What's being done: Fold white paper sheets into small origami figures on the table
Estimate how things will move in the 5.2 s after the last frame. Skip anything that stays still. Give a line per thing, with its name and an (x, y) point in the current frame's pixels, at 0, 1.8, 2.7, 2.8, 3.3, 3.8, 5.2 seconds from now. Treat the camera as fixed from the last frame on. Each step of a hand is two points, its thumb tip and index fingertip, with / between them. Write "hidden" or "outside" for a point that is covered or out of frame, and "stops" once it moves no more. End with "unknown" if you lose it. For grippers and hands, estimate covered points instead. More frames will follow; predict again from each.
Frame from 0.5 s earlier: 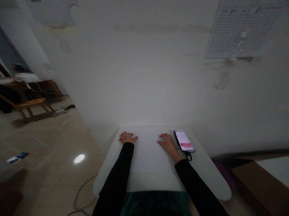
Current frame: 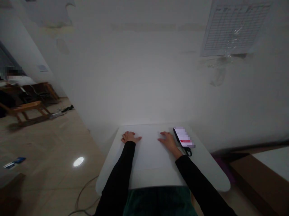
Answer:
white paper sheet: (140, 148) (152, 129) (160, 130) (161, 131) (160, 130) (159, 124) (157, 127)
left hand: (140, 137)/(134, 135) (141, 127)/(142, 127) (148, 131)/(153, 130) (144, 126)/(150, 126) (153, 124)/(151, 122) (150, 121)/(150, 122) (151, 125)/(151, 123)
right hand: (160, 139)/(160, 134) (162, 135)/(162, 128) (167, 127)/(167, 126) (167, 126)/(168, 126) (165, 128)/(166, 123) (159, 124)/(162, 119) (158, 127)/(159, 125)

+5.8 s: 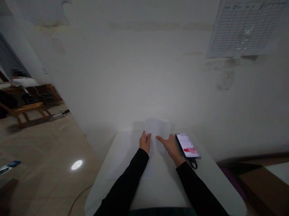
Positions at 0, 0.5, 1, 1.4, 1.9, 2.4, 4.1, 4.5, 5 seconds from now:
white paper sheet: (157, 133) (156, 136) (159, 140) (160, 140) (157, 136) (152, 134) (152, 136) (153, 137) (158, 129)
left hand: (151, 133)/(150, 131) (148, 133)/(146, 130) (151, 135)/(149, 131) (151, 135)/(149, 131) (146, 132)/(144, 129) (142, 131)/(139, 129) (141, 132)/(139, 130) (143, 133)/(141, 130) (148, 135)/(142, 128)
right hand: (158, 137)/(159, 134) (163, 134)/(162, 132) (170, 131)/(170, 129) (174, 129)/(175, 126) (164, 132)/(163, 135) (158, 136)/(158, 139) (158, 137)/(156, 140) (162, 135)/(160, 138) (168, 133)/(167, 130)

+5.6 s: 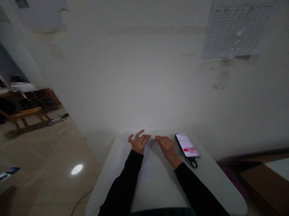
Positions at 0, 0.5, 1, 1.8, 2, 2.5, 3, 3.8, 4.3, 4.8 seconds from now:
white paper sheet: (153, 138) (148, 132) (149, 129) (149, 127) (151, 131) (152, 139) (153, 140) (152, 139) (150, 141) (149, 133)
left hand: (149, 136)/(151, 136) (135, 132)/(137, 131) (132, 130)/(136, 129) (139, 132)/(136, 128) (146, 137)/(146, 132) (151, 141)/(155, 140) (152, 141)/(155, 140) (150, 140)/(152, 139) (144, 139)/(146, 138) (132, 132)/(133, 131)
right hand: (158, 141)/(154, 138) (164, 138)/(159, 136) (166, 132)/(165, 131) (165, 134)/(163, 133) (163, 137)/(160, 134) (156, 141)/(153, 139) (156, 141)/(155, 141) (154, 140)/(152, 139) (155, 140)/(153, 141) (165, 134)/(163, 133)

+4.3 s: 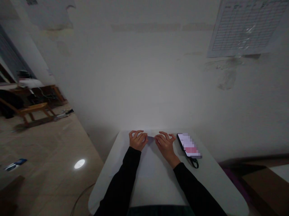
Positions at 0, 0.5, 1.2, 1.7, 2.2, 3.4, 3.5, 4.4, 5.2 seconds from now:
white paper sheet: (151, 139) (151, 131) (150, 131) (150, 132) (150, 133) (144, 136) (143, 135) (147, 138) (147, 136)
left hand: (146, 136)/(148, 136) (134, 129)/(135, 128) (140, 132)/(139, 130) (140, 131)/(138, 128) (140, 132)/(140, 128) (143, 133)/(141, 132) (144, 132)/(141, 130) (141, 135)/(141, 133) (138, 130)/(138, 130)
right hand: (156, 138)/(155, 139) (166, 133)/(165, 131) (165, 133)/(164, 133) (164, 134)/(163, 134) (164, 135)/(164, 134) (152, 148)/(154, 132) unknown

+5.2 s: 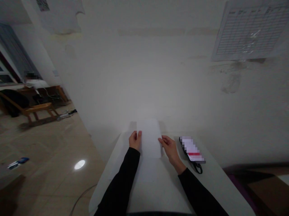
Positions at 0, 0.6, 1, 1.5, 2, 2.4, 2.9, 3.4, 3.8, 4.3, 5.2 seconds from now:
white paper sheet: (149, 138) (160, 126) (157, 141) (156, 139) (154, 135) (156, 139) (157, 136) (155, 143) (155, 136) (155, 140) (155, 139)
left hand: (141, 132)/(141, 132) (145, 140)/(142, 137) (157, 145)/(157, 142) (152, 142)/(152, 141) (141, 136)/(141, 136) (151, 141)/(152, 139) (148, 140)/(150, 139) (155, 143)/(156, 144) (143, 137)/(146, 138) (151, 142)/(153, 141) (149, 140)/(150, 142)
right hand: (159, 139)/(159, 137) (166, 140)/(161, 136) (160, 145)/(156, 142) (163, 143)/(158, 141) (170, 140)/(165, 136) (165, 143)/(159, 139) (169, 139)/(165, 135) (158, 144)/(156, 143) (171, 139)/(170, 138) (160, 143)/(158, 142) (163, 141)/(160, 141)

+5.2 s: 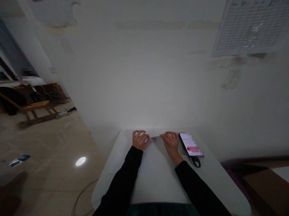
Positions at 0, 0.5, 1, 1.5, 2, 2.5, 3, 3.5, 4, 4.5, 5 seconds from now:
white paper sheet: (154, 135) (152, 133) (156, 135) (156, 138) (155, 140) (153, 134) (154, 137) (155, 138) (146, 123) (152, 134) (156, 135)
left hand: (149, 136)/(149, 138) (139, 134)/(141, 135) (152, 136)/(154, 134) (154, 139)/(156, 138) (153, 140)/(154, 140) (145, 136)/(146, 137) (149, 136)/(150, 133) (154, 139)/(156, 140) (134, 129)/(134, 128) (141, 130)/(141, 130) (146, 132)/(146, 132)
right hand: (163, 137)/(159, 137) (166, 135)/(163, 135) (162, 137)/(160, 137) (158, 139)/(157, 139) (156, 140)/(156, 141) (161, 138)/(160, 139) (162, 137)/(160, 137) (157, 140)/(156, 140) (170, 132)/(169, 131) (163, 134)/(161, 134) (166, 134)/(161, 135)

